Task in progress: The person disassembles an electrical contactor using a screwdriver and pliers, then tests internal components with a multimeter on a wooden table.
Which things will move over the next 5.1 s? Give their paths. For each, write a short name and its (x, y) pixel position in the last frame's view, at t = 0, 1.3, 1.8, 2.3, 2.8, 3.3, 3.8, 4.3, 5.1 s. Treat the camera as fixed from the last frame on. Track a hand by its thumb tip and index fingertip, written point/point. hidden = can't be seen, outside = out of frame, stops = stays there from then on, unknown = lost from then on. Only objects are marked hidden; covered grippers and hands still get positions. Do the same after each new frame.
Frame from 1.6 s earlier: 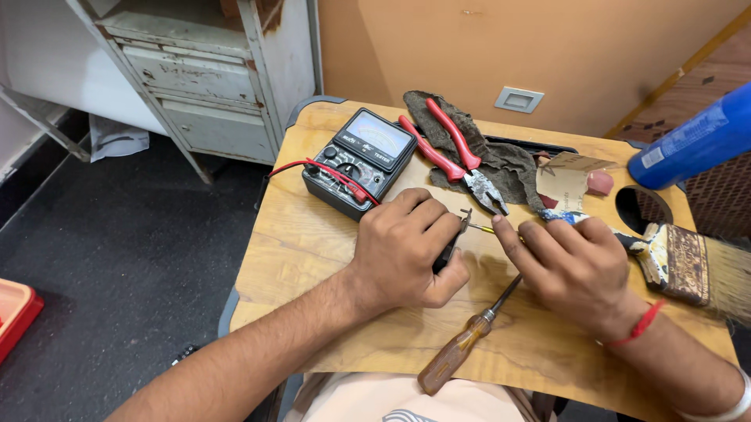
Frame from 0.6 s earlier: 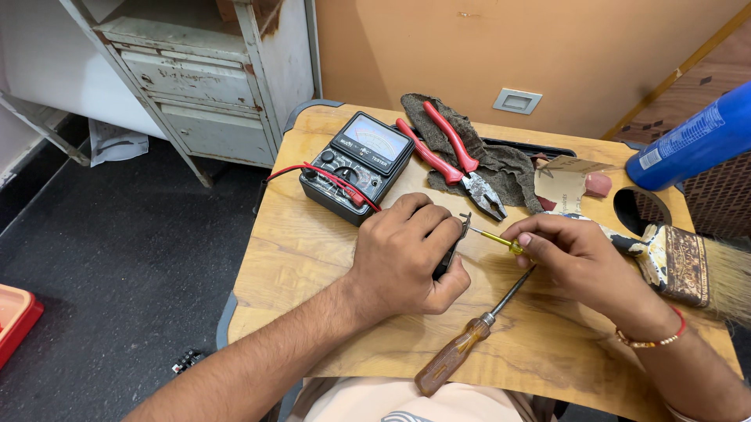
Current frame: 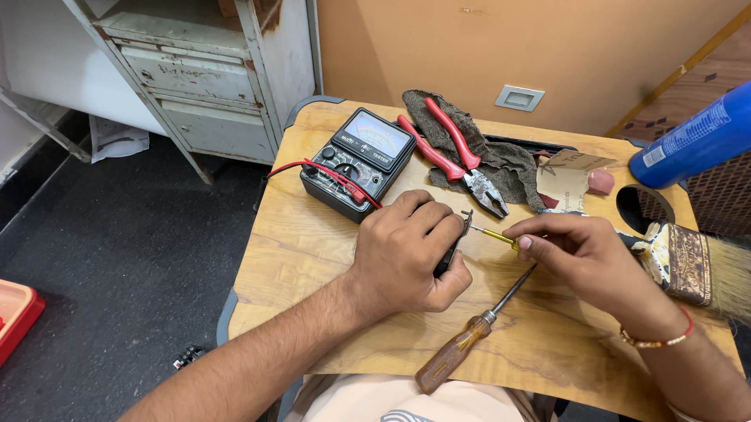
yellow tester screwdriver: (505, 239) (531, 230) (527, 231) (527, 233) (540, 218) (508, 172) stops
left hand: (455, 258)/(454, 226) (454, 258)/(474, 214) (454, 257)/(472, 213) (454, 258)/(472, 214) (455, 260)/(478, 217) (455, 262)/(476, 219) (458, 261)/(476, 217) stops
right hand: (522, 245)/(509, 238) (564, 217)/(540, 216) (550, 227)/(555, 219) (548, 234)/(550, 225) (561, 222)/(558, 209) (519, 191)/(517, 163) (479, 229)/(472, 235) stops

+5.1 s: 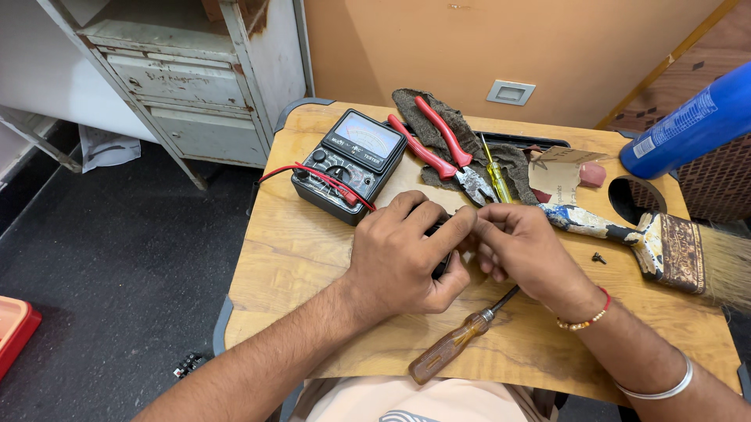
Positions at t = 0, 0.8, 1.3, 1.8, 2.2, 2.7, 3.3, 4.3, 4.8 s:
right hand: (469, 222)/(464, 233) (467, 227)/(461, 231) (467, 231)/(465, 228) (470, 236)/(467, 226) (469, 232)/(468, 228) (468, 232)/(461, 226) (467, 239)/(467, 229) (495, 319)/(473, 321) (596, 254)/(601, 245)

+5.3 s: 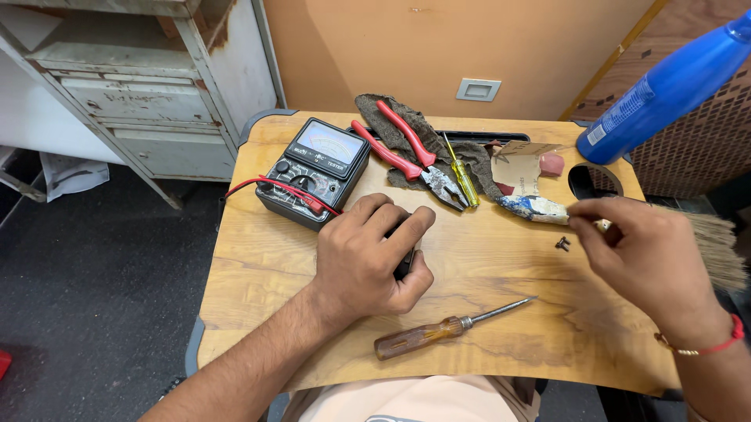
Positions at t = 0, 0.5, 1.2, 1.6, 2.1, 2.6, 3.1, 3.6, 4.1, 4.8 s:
black contactor housing: (402, 252) (413, 251) (411, 252) (404, 234) (404, 236) (409, 252) (408, 259) (401, 250) (388, 214) (389, 217)
grey metal base plate: hidden (428, 244) (456, 242) (503, 248) (493, 253) (482, 255) stops
white coil with iron core and wires: hidden hidden hidden hidden hidden hidden (426, 257) (438, 247) (465, 237) (418, 249)
left hand: (412, 254)/(425, 216) (450, 264)/(420, 215) (425, 247)/(420, 223) (424, 247)/(427, 229) (422, 248)/(425, 235) (433, 254)/(427, 230) (433, 314)/(422, 200) (380, 263)/(404, 217) (398, 236)/(373, 189) (402, 245)/(369, 194)
right hand: (570, 228)/(570, 209) (429, 282)/(429, 204) (446, 281)/(455, 207) (498, 284)/(522, 239) (501, 287)/(517, 249) (433, 270)/(434, 219) (416, 296)/(428, 216) (444, 273)/(435, 218) (464, 264)/(475, 217) (448, 256)/(450, 213)

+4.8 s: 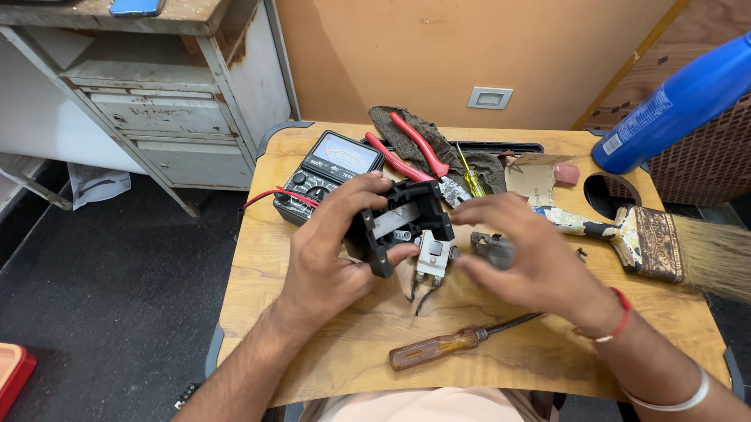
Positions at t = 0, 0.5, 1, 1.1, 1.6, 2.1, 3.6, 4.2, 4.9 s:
black contactor housing: (399, 225) (397, 239) (400, 246) (399, 244) (404, 235) (400, 236) stops
small metal spring: (402, 236) (414, 243) (436, 228) (440, 226) (458, 213) (446, 291) hidden (458, 276) (447, 282)
left hand: (412, 253)/(380, 202) (427, 280)/(397, 208) (398, 264)/(400, 215) (400, 265)/(400, 214) (425, 272)/(392, 211) (419, 265)/(389, 212) stops
right hand: (458, 263)/(459, 220) (426, 262)/(419, 218) (420, 263)/(420, 224) (421, 257)/(415, 227) (454, 226)/(454, 213) (462, 294)/(454, 282) (475, 276)/(473, 272) (468, 282)/(468, 267) (462, 290)/(470, 279)

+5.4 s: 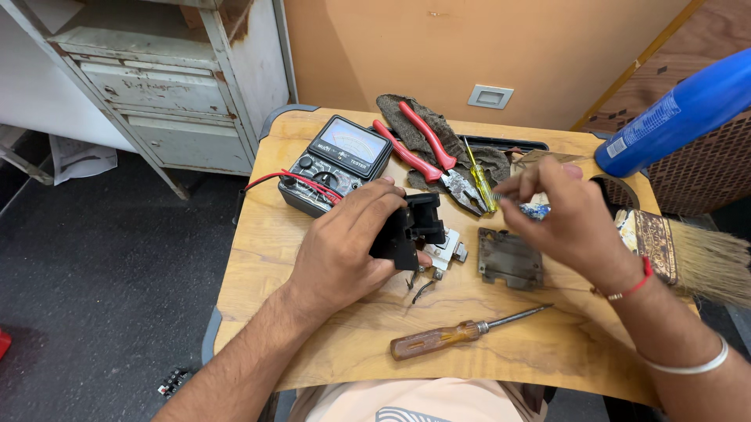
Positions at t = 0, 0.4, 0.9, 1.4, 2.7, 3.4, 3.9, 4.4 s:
black contactor housing: (408, 230) (407, 227) (417, 233) (408, 250) (454, 216) (459, 230) (452, 230) (444, 196)
metal armature bar with contacts: hidden hidden (420, 229) hidden hidden (485, 220) (487, 220) (469, 201)
small metal spring: (498, 197) (520, 157) hidden hidden hidden hidden hidden hidden
left hand: (430, 258)/(401, 204) (428, 253)/(399, 200) (434, 280)/(405, 207) (435, 289)/(410, 208) (461, 222)/(438, 154) (471, 193)/(444, 165) (458, 187)/(437, 172) (470, 144)/(442, 157)
right hand: (504, 199)/(533, 195) (534, 151)/(553, 147) (487, 244)/(492, 215) (430, 256)/(424, 237) (466, 226)/(457, 209) (500, 220)/(463, 193) (506, 204)/(468, 198) (482, 172)/(472, 172)

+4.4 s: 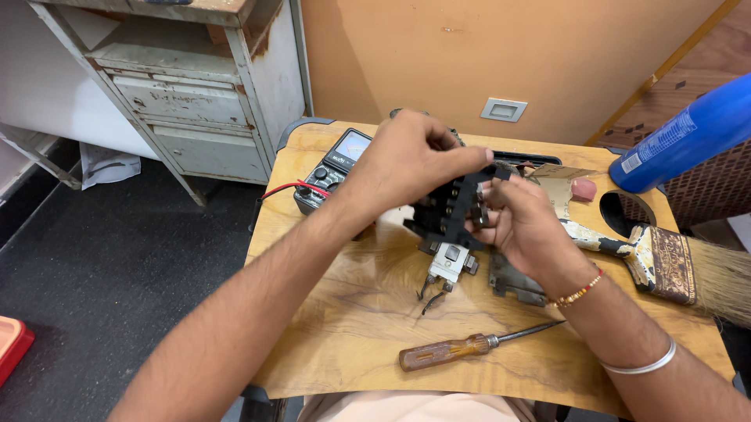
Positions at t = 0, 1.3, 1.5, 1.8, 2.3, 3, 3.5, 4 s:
black contactor housing: (455, 207) (428, 121) (383, 143) (399, 234) (447, 282) (368, 302) (383, 274) (393, 267)
white coil with iron core and wires: (449, 260) (449, 260) (449, 260) (449, 260) (449, 260) (443, 261) (470, 244) (478, 237)
metal armature bar with contacts: (480, 212) (418, 203) stops
left hand: (482, 157)/(453, 169) (445, 53)/(426, 90) (353, 76)/(369, 125) (365, 179)/(369, 197) (413, 354)/(387, 221) (352, 346)/(336, 270) (380, 329)/(349, 252) (396, 321)/(358, 244)
right hand: (493, 184)/(483, 183) (493, 195)/(498, 187) (507, 198)/(514, 189) (450, 329)/(470, 210) (476, 332)/(477, 225) (439, 296)/(431, 247) (464, 270)/(456, 238) (519, 214)/(514, 195)

